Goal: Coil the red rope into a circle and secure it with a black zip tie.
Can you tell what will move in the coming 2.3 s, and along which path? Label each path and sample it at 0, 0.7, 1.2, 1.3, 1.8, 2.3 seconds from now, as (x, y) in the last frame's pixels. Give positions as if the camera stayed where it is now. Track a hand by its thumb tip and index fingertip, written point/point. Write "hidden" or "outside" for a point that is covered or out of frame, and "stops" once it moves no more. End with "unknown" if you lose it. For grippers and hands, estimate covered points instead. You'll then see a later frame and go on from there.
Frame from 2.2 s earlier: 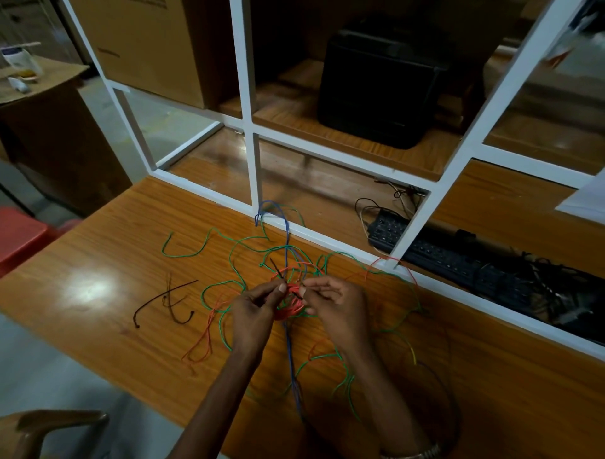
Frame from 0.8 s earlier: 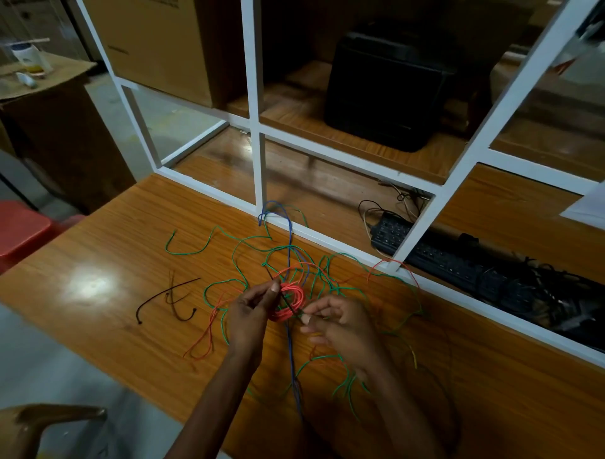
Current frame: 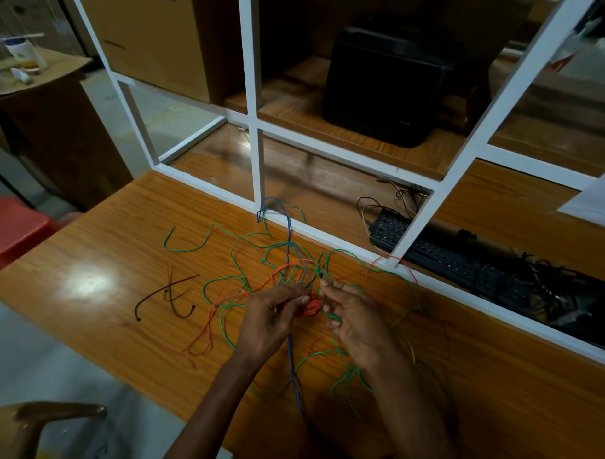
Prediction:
coiled red rope: (311, 306) (312, 317) (318, 337) (320, 345) (323, 368) (324, 375)
black zip tie: (313, 284) (312, 297) (320, 306) (326, 305) (333, 315) (331, 308)
left hand: (300, 297)/(309, 292) (304, 304)/(313, 302) (313, 319)/(320, 313) (315, 325)/(322, 321) (323, 344)/(323, 348) (320, 350)/(317, 347)
right hand: (318, 287)/(318, 285) (315, 297)/(316, 296) (325, 290)/(323, 286) (332, 285)/(332, 282) (336, 275)/(340, 274) (335, 259)/(337, 257)

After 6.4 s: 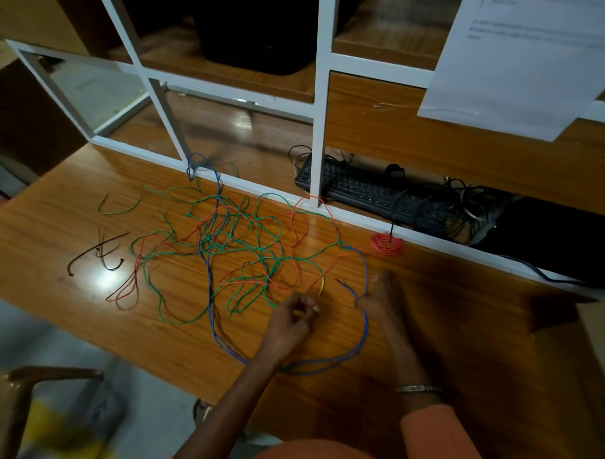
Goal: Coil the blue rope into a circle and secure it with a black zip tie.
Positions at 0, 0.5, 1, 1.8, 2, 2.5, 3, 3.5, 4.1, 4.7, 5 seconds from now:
blue rope: hidden (203, 352) (208, 365) (313, 337) (314, 338) (335, 330) (323, 277) (293, 257) (320, 271) (294, 294) (288, 291)
left hand: (316, 307)/(313, 306) (334, 323)/(326, 317) (314, 315)/(320, 309) (318, 274)/(331, 298) (310, 286)/(312, 293) (316, 278)/(310, 290) (307, 275)/(313, 285) (267, 254)/(274, 267) (302, 282)/(306, 299) (297, 293)/(283, 304) (293, 294)/(266, 296)

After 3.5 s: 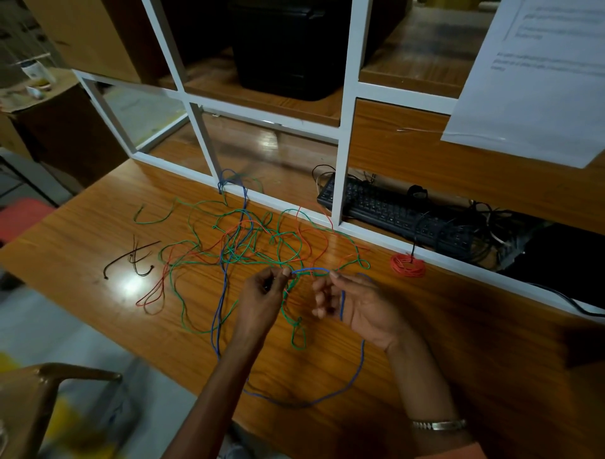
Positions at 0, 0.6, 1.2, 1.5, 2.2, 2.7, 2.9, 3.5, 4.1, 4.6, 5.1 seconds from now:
blue rope: (314, 273) (340, 287) (313, 309) (307, 306) (337, 278) (338, 295) (322, 305) (373, 252) (323, 308) (346, 253) (338, 270)
left hand: (288, 267)/(295, 281) (321, 298)/(325, 314) (316, 308)/(303, 318) (312, 309)/(286, 308) (316, 292)/(297, 309) (307, 282)/(298, 288) (307, 273)/(296, 271) (312, 273)/(287, 291) (324, 287)/(306, 283) (296, 269)/(294, 283) (311, 281)/(305, 283)
right hand: (329, 274)/(313, 288) (341, 259)/(326, 246) (312, 314)/(310, 317) (309, 308)/(307, 316) (355, 255)/(339, 242) (336, 298)/(330, 288) (315, 275)/(295, 312) (407, 226)/(382, 212) (312, 268)/(310, 314) (377, 231)/(351, 228) (311, 286)/(320, 297)

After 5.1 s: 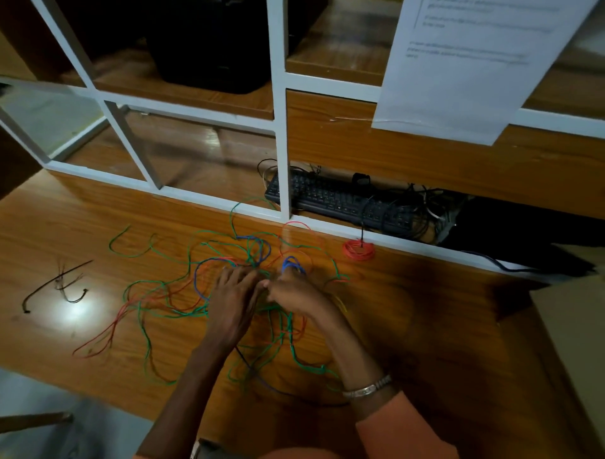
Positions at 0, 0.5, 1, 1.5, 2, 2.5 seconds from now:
blue rope: (290, 265) (263, 312) (309, 259) (285, 257) (275, 294) (305, 263)
left hand: (264, 281)/(258, 283) (256, 284)/(250, 287) (252, 274)/(246, 287) (260, 265)/(249, 268) (258, 281)/(251, 293) (182, 255)/(195, 276)
right hand: (265, 285)/(275, 295) (253, 304)/(272, 332) (330, 235)/(302, 226) (274, 283)/(276, 278) (277, 281)/(281, 305) (344, 254)/(343, 267)

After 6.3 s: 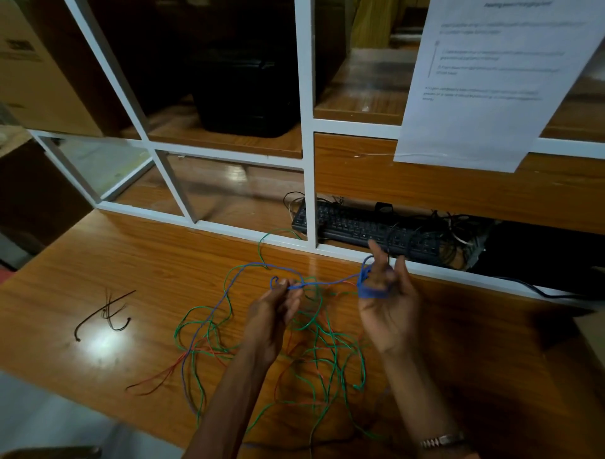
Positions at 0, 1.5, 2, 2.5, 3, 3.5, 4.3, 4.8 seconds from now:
blue rope: (367, 283) (331, 317) (336, 329) (341, 315) (344, 297) (318, 313) (370, 271) (321, 336)
left hand: (287, 284)/(294, 283) (263, 279)/(274, 298) (244, 265)/(257, 283) (242, 267)/(250, 277) (291, 307)/(300, 300) unknown
right hand: (390, 257)/(359, 248) (318, 330)/(320, 341) (318, 340)/(324, 353) (325, 326)/(327, 337) (327, 295)/(320, 305) (306, 317)/(302, 324) (340, 258)/(340, 263) (309, 305)/(311, 365)

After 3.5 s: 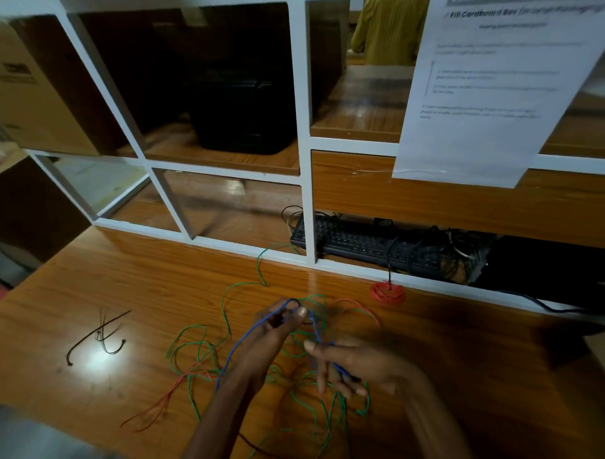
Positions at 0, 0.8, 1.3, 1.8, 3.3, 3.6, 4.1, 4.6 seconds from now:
blue rope: (319, 339) (372, 292) (322, 364) (339, 310) (350, 328) (371, 312) (317, 342) (303, 374)
right hand: (306, 344)/(302, 351) (340, 279)/(340, 283) (308, 334)/(312, 399) (351, 288)/(329, 274) (372, 299)/(365, 302) (385, 290)/(375, 272) (294, 370)/(293, 345) (277, 382)/(314, 394)

